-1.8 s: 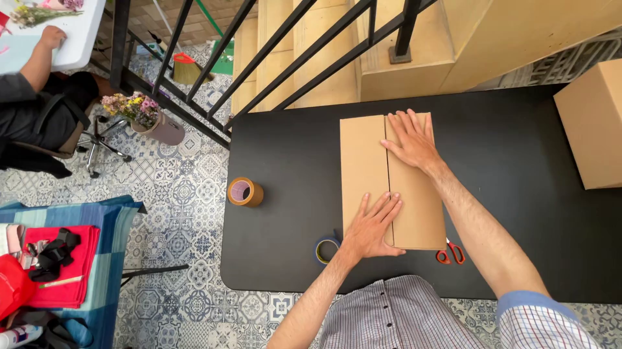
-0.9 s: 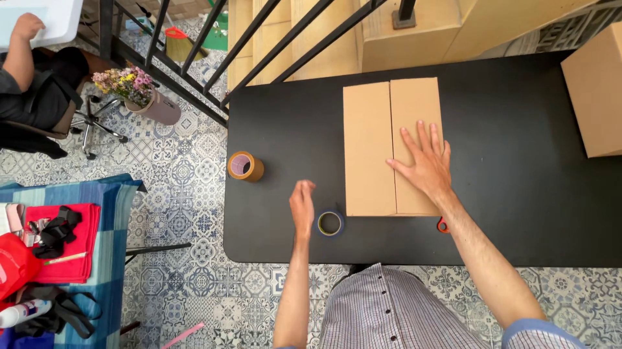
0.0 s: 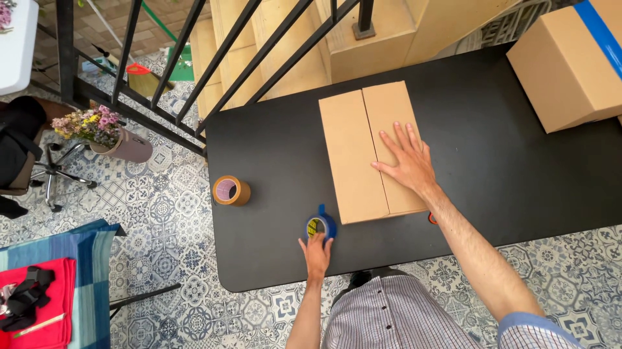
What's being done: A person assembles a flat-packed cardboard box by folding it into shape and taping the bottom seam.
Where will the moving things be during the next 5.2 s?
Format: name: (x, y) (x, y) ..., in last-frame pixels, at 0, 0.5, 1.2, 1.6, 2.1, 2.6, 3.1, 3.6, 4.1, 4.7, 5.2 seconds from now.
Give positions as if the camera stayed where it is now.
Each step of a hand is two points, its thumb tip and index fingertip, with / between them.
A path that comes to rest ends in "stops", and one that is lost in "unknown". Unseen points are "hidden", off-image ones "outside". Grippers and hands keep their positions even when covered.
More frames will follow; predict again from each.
blue tape roll: (321, 228) (303, 151) (367, 123) (370, 126) (369, 127) (364, 129) (363, 123) (361, 120) (363, 110) (371, 104) (367, 102)
left hand: (333, 237)/(328, 236) (316, 170)/(311, 160) (367, 155)/(365, 145) (373, 158)/(370, 150) (376, 160)/(373, 148) (375, 163)/(372, 147) (371, 155)/(367, 149) (366, 148)/(362, 143) (365, 139)/(359, 146) (374, 127)/(384, 139) (370, 129)/(383, 137)
right hand: (372, 165)/(381, 133) (367, 174)/(376, 142) (388, 150)/(389, 124) (376, 132)/(365, 114) (366, 111)/(356, 116) (365, 118)/(363, 119) (364, 107)/(366, 113) (364, 98)/(366, 104) (365, 92)/(365, 100) (368, 89)/(367, 98) (365, 93)/(367, 100)

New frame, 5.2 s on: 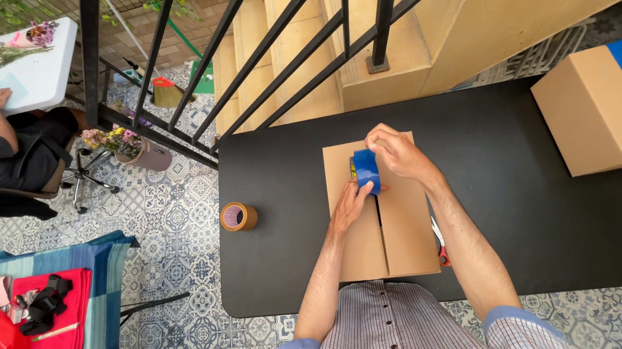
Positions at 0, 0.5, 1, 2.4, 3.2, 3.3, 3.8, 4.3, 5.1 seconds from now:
blue tape roll: (365, 174) (370, 172) (371, 173) (370, 171) (366, 176) (363, 175) (378, 173) (379, 165) (375, 168)
left hand: (374, 181)/(388, 188) (388, 182)/(391, 191) (381, 177)/(397, 180) (386, 158)/(386, 172) (369, 163)/(382, 167) (365, 165)/(381, 169) (385, 177)/(394, 168) (387, 164)/(395, 178) (378, 155)/(385, 168)
right hand: (370, 145)/(372, 151) (396, 131)/(394, 138) (386, 137)/(383, 143) (381, 114)/(382, 119) (381, 121)/(379, 124) (380, 125)/(379, 128) (383, 121)/(381, 128) (379, 108)/(384, 115) (369, 116)/(368, 122)

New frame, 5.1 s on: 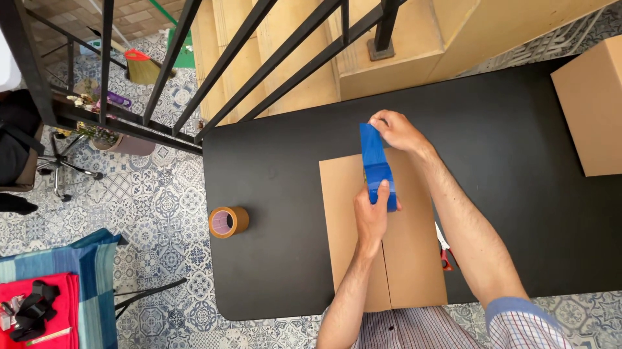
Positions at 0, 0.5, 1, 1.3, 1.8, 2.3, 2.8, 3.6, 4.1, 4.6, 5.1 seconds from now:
left hand: (385, 181)/(393, 195) (376, 173)/(389, 185) (389, 175)/(394, 187) (385, 170)/(392, 185) (379, 185)/(392, 194) (384, 179)/(397, 187) (382, 178)/(397, 186) (390, 189)/(382, 207) (393, 190)/(385, 208) (393, 194)/(386, 210) (389, 195)/(396, 211)
right hand: (372, 120)/(372, 126) (375, 135)/(373, 144) (381, 143)/(383, 153) (383, 151)/(385, 162) (375, 150)/(372, 156) (371, 137)/(379, 151) (369, 140)/(371, 145) (375, 166)/(377, 168) (373, 139)/(366, 166) (394, 143)/(381, 168) (393, 139)/(381, 165)

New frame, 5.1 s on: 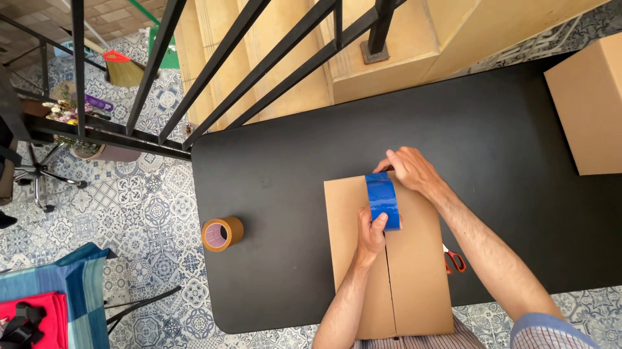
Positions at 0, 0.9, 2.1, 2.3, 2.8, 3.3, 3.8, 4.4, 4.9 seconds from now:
brown cardboard box: (387, 254) (380, 241) (377, 232) (376, 231) (382, 247) (379, 233) (378, 230) (379, 221) (377, 218)
blue tape roll: (383, 205) (371, 184) (382, 216) (384, 225) (385, 222) (378, 220) (380, 224) (388, 237) (389, 252)
left hand: (390, 211)/(396, 227) (344, 203)/(352, 189) (392, 231)/(377, 203) (387, 232)/(373, 205) (400, 323)/(387, 262) (397, 317)/(401, 283) (397, 313)/(400, 279) (398, 300)/(401, 266) (395, 295)/(396, 264)
right hand: (391, 151)/(379, 176) (369, 207)/(373, 191) (377, 219)/(375, 224) (383, 222)/(381, 231) (383, 225)/(375, 220) (374, 236)/(369, 214) (375, 236)/(371, 217) (383, 242)/(375, 233) (389, 250)/(381, 249)

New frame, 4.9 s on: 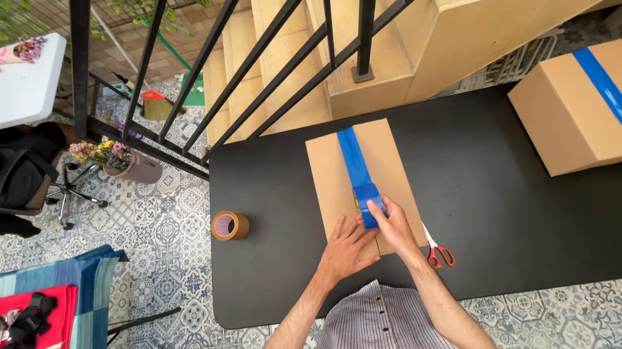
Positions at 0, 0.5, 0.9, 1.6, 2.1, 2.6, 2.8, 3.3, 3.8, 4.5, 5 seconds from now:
brown cardboard box: (363, 190) (362, 189) (362, 187) (359, 183) (360, 181) (359, 178) (359, 179) (357, 176) (359, 179) stops
blue tape roll: (370, 206) (371, 208) (374, 225) (380, 241) (382, 250) (384, 264) (390, 267) (395, 277) (399, 284) (399, 294) (393, 293)
left hand: (381, 258)/(381, 230) (378, 258)/(376, 231) (379, 254)/(372, 229) (375, 250)/(371, 225) (374, 251)/(371, 226) (374, 247)/(369, 224) (375, 247)/(371, 223) (374, 245)/(370, 219) (364, 231)/(367, 222) stops
right hand: (370, 203)/(364, 205) (367, 211)/(366, 208) (368, 226)/(369, 224) (372, 241)/(373, 243) (376, 255)/(380, 252) (377, 277)/(380, 263) (386, 272)/(388, 264) (390, 276)/(389, 271) (396, 288)/(396, 276) (394, 290)/(395, 287) (389, 292)/(390, 287)

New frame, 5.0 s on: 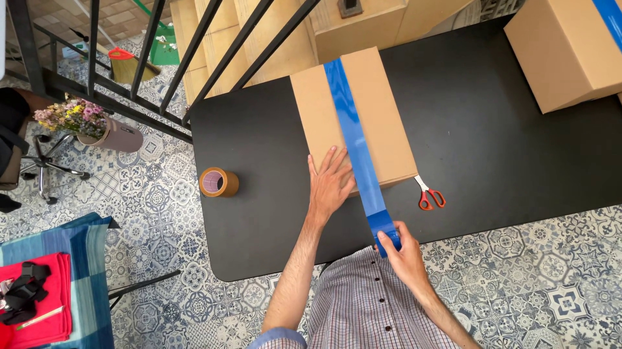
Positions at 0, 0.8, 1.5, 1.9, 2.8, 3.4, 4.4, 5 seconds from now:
blue tape roll: (385, 235) (385, 234) (382, 225) (378, 221) (375, 218) (374, 222) stops
left hand: (354, 176)/(356, 168) (347, 174)/(341, 158) (378, 190)/(356, 148) (378, 199)/(353, 152) stops
right hand: (380, 233)/(381, 229) (380, 233)/(381, 229) (374, 227)/(373, 223) (371, 230)/(370, 224) (368, 229)/(369, 224) (365, 229)/(369, 224) (369, 226)/(369, 222) (429, 213)/(438, 205)

